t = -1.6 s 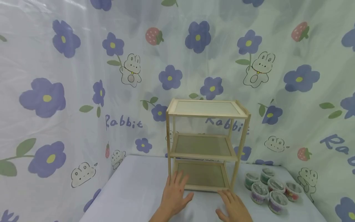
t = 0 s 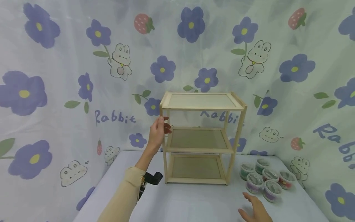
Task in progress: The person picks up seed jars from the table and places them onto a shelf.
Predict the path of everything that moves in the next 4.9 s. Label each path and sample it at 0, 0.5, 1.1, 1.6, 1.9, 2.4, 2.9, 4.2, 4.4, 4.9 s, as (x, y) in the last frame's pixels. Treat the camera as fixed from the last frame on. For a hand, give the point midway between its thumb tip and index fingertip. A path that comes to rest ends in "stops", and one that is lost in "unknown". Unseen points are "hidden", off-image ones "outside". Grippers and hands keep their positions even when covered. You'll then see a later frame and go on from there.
purple-label seed jar: (272, 191) (272, 191) (272, 190) (272, 191) (277, 187) (277, 161) (270, 132) (212, 81) (203, 81) (184, 88)
right hand: (236, 203) (269, 188) (270, 188) (271, 190) (275, 184) (275, 159) (267, 125) (207, 73) (197, 74) (179, 79)

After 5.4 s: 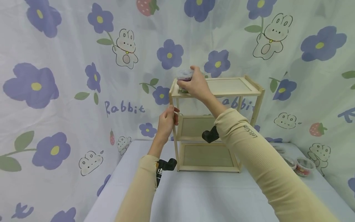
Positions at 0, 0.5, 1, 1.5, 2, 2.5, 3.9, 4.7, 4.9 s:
purple-label seed jar: (268, 172) (268, 172) (268, 172) (268, 172) (268, 172) (268, 172) (269, 170) (273, 169) (274, 167)
right hand: (179, 73) (181, 74) (190, 74) (208, 77) (227, 99) (256, 140) (265, 170) (270, 168) (271, 165)

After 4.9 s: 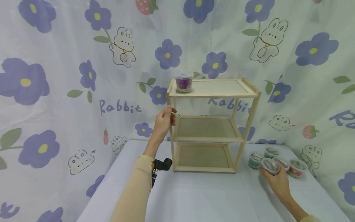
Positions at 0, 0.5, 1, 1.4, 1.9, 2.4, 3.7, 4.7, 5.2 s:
purple-label seed jar: (269, 168) (272, 157) (273, 146) (271, 141) (271, 123) (271, 104) (242, 74) (237, 80) (237, 81)
right hand: (266, 166) (267, 156) (269, 142) (266, 137) (265, 119) (265, 99) (235, 68) (230, 72) (231, 74)

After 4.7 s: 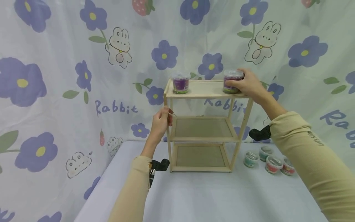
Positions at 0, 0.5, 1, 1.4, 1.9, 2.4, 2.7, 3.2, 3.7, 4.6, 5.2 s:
green-label seed jar: (251, 160) (251, 160) (251, 160) (251, 160) (251, 160) (251, 160) (251, 160) (252, 159) (251, 161) (252, 163) (246, 168)
right hand: (225, 74) (227, 75) (238, 71) (269, 86) (265, 117) (254, 140) (253, 147) (248, 156) (245, 160) (247, 161) (239, 166)

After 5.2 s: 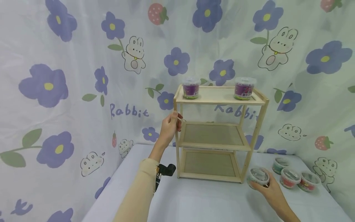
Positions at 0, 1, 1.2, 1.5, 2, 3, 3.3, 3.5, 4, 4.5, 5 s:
green-label seed jar: (258, 178) (218, 148) (208, 138) (201, 132) (194, 129) stops
right hand: (251, 176) (210, 147) (200, 138) (194, 131) (188, 128) (187, 129) (189, 129) (194, 130) (207, 138) (228, 156) (260, 167)

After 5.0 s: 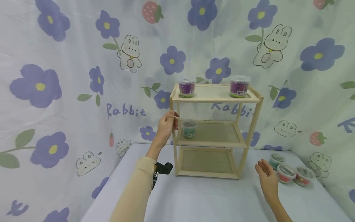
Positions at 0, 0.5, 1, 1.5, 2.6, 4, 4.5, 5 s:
green-label seed jar: (277, 161) (277, 161) (277, 161) (277, 161) (272, 160) (258, 176) (252, 175) (245, 172)
right hand: (255, 163) (270, 168) (275, 165) (276, 163) (270, 160) (258, 177) (250, 176) (242, 173)

